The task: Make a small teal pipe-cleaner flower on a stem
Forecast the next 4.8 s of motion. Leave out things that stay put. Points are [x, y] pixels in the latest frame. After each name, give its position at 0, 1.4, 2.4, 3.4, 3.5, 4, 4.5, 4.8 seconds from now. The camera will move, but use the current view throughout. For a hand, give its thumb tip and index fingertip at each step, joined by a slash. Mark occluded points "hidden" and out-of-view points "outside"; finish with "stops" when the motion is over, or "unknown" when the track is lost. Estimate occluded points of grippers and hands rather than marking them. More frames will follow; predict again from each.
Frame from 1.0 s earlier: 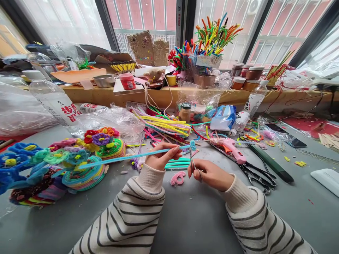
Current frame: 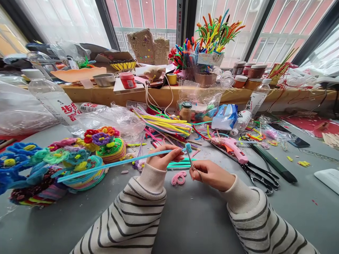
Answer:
long light-blue pipe cleaner: [122, 163] [130, 150] [136, 143] [120, 157] [120, 156] [117, 155] stops
small silver scissors: [191, 163] [188, 162] [189, 160] [203, 151] [204, 150] [202, 154] hidden hidden
left hand: [182, 150]/[180, 150] [184, 150]/[181, 156] [183, 150]/[181, 155] [185, 155]/[184, 154] [187, 156]/[185, 154] [187, 149]/[186, 145] [189, 148]/[187, 150] [174, 151]/[177, 137]
right hand: [191, 173]/[197, 180] [186, 167]/[192, 181] [185, 161]/[192, 178] [199, 157]/[205, 162] [200, 158]/[204, 161] [209, 156]/[210, 157] [195, 154]/[195, 156] [196, 154]/[195, 154]

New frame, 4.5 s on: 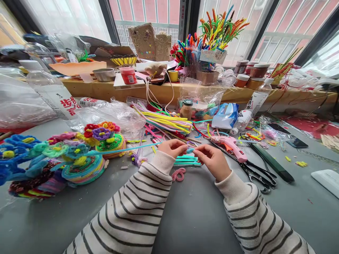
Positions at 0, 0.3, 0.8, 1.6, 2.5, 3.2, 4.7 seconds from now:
left hand: [188, 146]/[186, 148] [173, 149]/[177, 134] [192, 149]/[189, 149] [197, 154]/[191, 157] [194, 152]/[189, 154] [191, 149]/[190, 150] [192, 155]/[192, 152]

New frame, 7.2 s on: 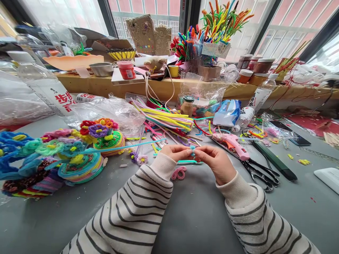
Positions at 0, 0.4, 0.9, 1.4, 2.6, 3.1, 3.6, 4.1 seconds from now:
left hand: [196, 152]/[195, 152] [195, 151]/[195, 150] [194, 151]/[194, 151] [195, 150]/[195, 150] [197, 156]/[195, 158] [195, 157]/[193, 159] [196, 154]/[194, 156] [195, 153]/[194, 151]

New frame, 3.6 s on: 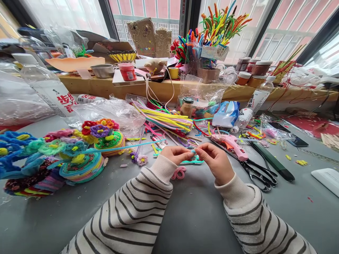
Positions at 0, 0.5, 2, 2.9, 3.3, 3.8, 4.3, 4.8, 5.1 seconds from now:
small light-blue pipe-cleaner coil: [194, 152] [193, 151] [190, 153] [191, 149] [186, 156] [186, 155] [188, 152] [188, 153] [194, 148]
pink coiled pipe cleaner: [179, 173] [179, 173] [179, 173] [181, 160] [186, 161] [187, 161] [187, 157] [183, 153] [183, 151]
left hand: [195, 155]/[194, 157] [195, 153]/[193, 152] [190, 152]/[185, 155] [183, 159]/[177, 157] [187, 156]/[184, 155] [188, 153]/[186, 152] [191, 155]/[186, 151] [192, 160]/[187, 149] [185, 153]/[182, 146]
right hand: [196, 151]/[197, 152] [194, 154]/[190, 157] [195, 154]/[192, 153] [196, 151]/[195, 153] [190, 156]/[191, 160] [192, 155]/[193, 158] [194, 154]/[195, 156] [193, 156]/[189, 152] [197, 153]/[195, 151]

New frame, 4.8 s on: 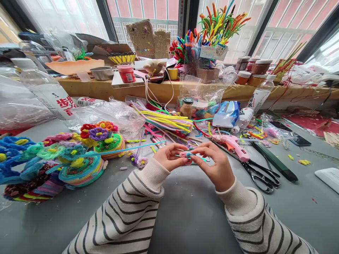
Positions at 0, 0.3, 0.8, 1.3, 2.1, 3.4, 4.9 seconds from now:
small light-blue pipe-cleaner coil: [189, 155] [195, 150] [186, 176] stops
pink coiled pipe cleaner: [184, 155] [183, 153] [177, 148] [177, 148] [173, 150] [167, 174] [167, 174]
folded teal pipe cleaner: [183, 158] [183, 158] [183, 158] [183, 158] [183, 158] [179, 152] [177, 144]
left hand: [192, 162]/[187, 150] [186, 154]/[182, 147] [179, 149]/[175, 144] [178, 150]/[175, 144] [175, 149]/[171, 148] [168, 150]/[169, 151] [156, 130]/[157, 133]
right hand: [194, 157]/[190, 153] [198, 154]/[195, 153] [196, 162]/[196, 161] [240, 146]/[240, 150] [209, 150]/[208, 150] [195, 152]/[195, 153] [198, 152]/[198, 152]

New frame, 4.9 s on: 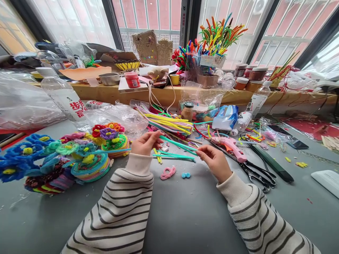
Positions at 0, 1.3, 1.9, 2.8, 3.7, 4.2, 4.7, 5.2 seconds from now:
folded teal pipe cleaner: [177, 144] [172, 143] [176, 146] [180, 142] [180, 142] [180, 139] [179, 137] [177, 135]
large black-handled scissors: [247, 167] [247, 167] [247, 167] [247, 167] [246, 166] [245, 166] [246, 166] [236, 159]
left hand: [159, 131]/[159, 134] [179, 139]/[181, 148] [173, 138]/[175, 144] [168, 143]/[168, 140] [169, 143]/[169, 143] [168, 142]/[169, 141] [167, 140]/[168, 140] [164, 139]/[164, 137]
right hand: [198, 152]/[197, 153] [187, 155]/[188, 161] [191, 152]/[189, 156] [248, 165]/[247, 164] [255, 178]/[251, 173] [246, 172]/[256, 186] [256, 162]/[270, 183] [250, 170]/[248, 179]

